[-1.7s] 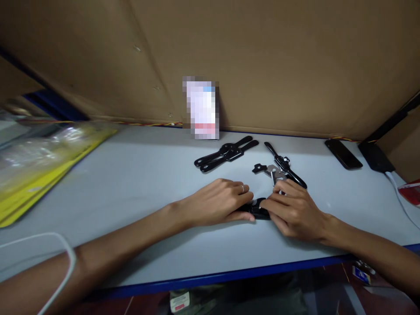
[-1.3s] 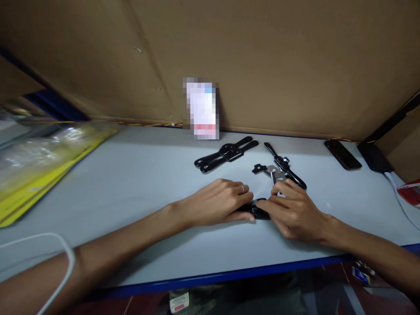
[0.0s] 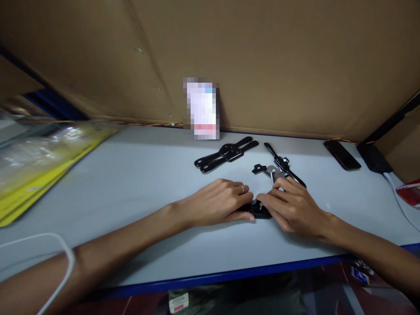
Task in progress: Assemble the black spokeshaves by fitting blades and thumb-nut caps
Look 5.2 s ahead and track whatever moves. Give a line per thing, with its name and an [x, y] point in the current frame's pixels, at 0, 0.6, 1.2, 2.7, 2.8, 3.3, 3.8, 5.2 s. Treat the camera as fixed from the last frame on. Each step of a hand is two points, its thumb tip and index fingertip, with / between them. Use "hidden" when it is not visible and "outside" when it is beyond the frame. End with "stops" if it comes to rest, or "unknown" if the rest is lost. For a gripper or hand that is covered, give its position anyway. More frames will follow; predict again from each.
slotted steel blade: hidden hidden hidden hidden hidden hidden [265, 193] [276, 187]
black spokeshave cap: hidden hidden hidden hidden hidden [264, 199] [272, 181] [279, 176]
right hand: [268, 203]/[258, 203] [265, 216]/[257, 218] [264, 204]/[261, 206] [259, 203]/[258, 207] [259, 204]/[260, 206] [260, 202]/[263, 202] [270, 182]/[272, 187] [304, 159]/[300, 161]

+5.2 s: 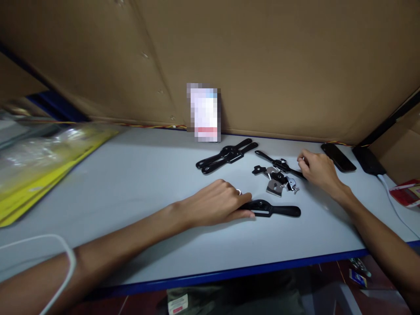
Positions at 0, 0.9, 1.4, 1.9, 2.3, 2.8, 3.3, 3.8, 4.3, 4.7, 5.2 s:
black spokeshave: [261, 208] [257, 183] [236, 163] [237, 163] [235, 160] [236, 158] stops
black spokeshave: [281, 164] [292, 159] [296, 158] [302, 161] [304, 162] [276, 192] [262, 216] stops
black spokeshave cap: [283, 162] [294, 157] [298, 155] [304, 159] [306, 160] [276, 187] [262, 209] stops
left hand: [255, 216]/[236, 208] [247, 180]/[232, 191] [227, 165]/[217, 171] [225, 170]/[219, 172] [223, 168]/[219, 168] [223, 166]/[219, 165] stops
right hand: [302, 161]/[298, 163] [301, 167]/[302, 167] [304, 165]/[305, 166] [310, 169]/[310, 169] [311, 171]/[314, 175] [289, 199]/[291, 201] [280, 219]/[280, 219] [279, 218]/[278, 216] stops

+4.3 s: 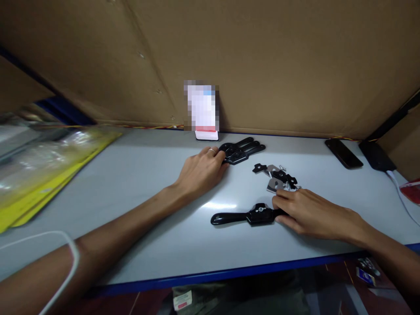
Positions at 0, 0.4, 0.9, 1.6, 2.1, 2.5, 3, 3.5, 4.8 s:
slotted steel blade: [275, 186] [275, 186] [275, 186] [275, 186] [273, 184] [287, 167] stops
black spokeshave cap: [259, 168] [259, 168] [259, 168] [259, 168] [259, 163] [276, 149] stops
left hand: [225, 163]/[221, 162] [225, 163]/[221, 162] [225, 163]/[221, 162] [245, 184]/[243, 185] [249, 204]/[245, 201] [251, 210]/[243, 203] [251, 225]/[237, 212] [256, 223]/[242, 209] [256, 220]/[243, 209]
right hand: [280, 217]/[280, 215] [280, 217]/[280, 215] [280, 217]/[280, 214] [297, 170]/[294, 169] [270, 180]/[259, 167] [284, 162]/[276, 151] [270, 198]/[263, 197] [274, 204]/[263, 209] [272, 211]/[266, 216]

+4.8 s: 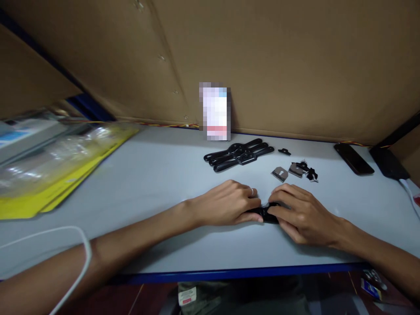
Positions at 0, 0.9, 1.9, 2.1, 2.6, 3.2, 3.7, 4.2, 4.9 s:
right hand: [280, 214]/[274, 219] [275, 216]/[273, 216] [274, 220]/[280, 222] [277, 209]/[278, 211] [275, 210]/[278, 209] [277, 214]/[279, 222] [273, 212]/[271, 209] [271, 212]/[271, 211] [273, 212]/[270, 214]

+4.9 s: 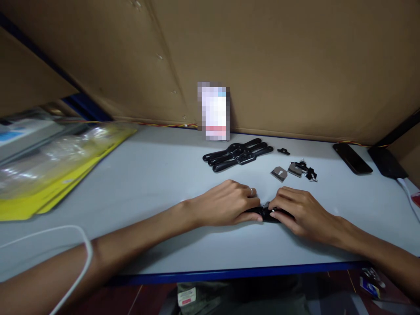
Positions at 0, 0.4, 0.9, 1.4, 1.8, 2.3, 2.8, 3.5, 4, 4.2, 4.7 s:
black spokeshave: [270, 214] [271, 214] [271, 213] [271, 214] [272, 214] [272, 214] [272, 214] [273, 213] [266, 199] [265, 197] [264, 196]
slotted steel blade: hidden hidden hidden hidden [268, 208] [271, 208] [273, 207] [289, 183] stops
black spokeshave cap: [272, 209] [275, 206] [275, 205] [275, 205] [276, 203] [278, 200] [280, 196] [296, 175] hidden hidden hidden
left hand: [263, 220]/[249, 209] [263, 219]/[247, 209] [263, 219]/[248, 209] [263, 220]/[247, 209] [263, 220]/[248, 209] [263, 220]/[248, 209] [263, 220]/[247, 208] [263, 220]/[247, 209] [260, 206]/[241, 197] [258, 202]/[240, 196] [257, 200]/[240, 197]
right hand: [272, 212]/[270, 213] [269, 211]/[272, 205] [269, 208]/[272, 206] [270, 206]/[273, 206] [270, 207]/[269, 204] [271, 202]/[276, 204] [274, 197]/[279, 203] [291, 175]/[293, 178] [295, 174]/[298, 172] [294, 175]/[296, 174] [298, 172]/[298, 172]

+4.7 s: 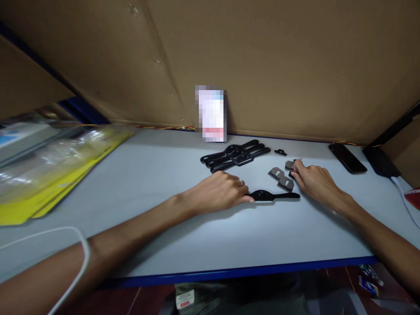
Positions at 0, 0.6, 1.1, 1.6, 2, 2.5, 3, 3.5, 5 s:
black spokeshave: [262, 196] [249, 166] [247, 168] [248, 169] [248, 165] stops
left hand: [254, 200]/[237, 197] [244, 171]/[226, 177] [241, 174]/[228, 174] [233, 176]/[227, 177] [233, 173]/[228, 173] [232, 172]/[227, 172] [232, 171]/[227, 171] [233, 170]/[227, 171] [246, 190]/[236, 196]

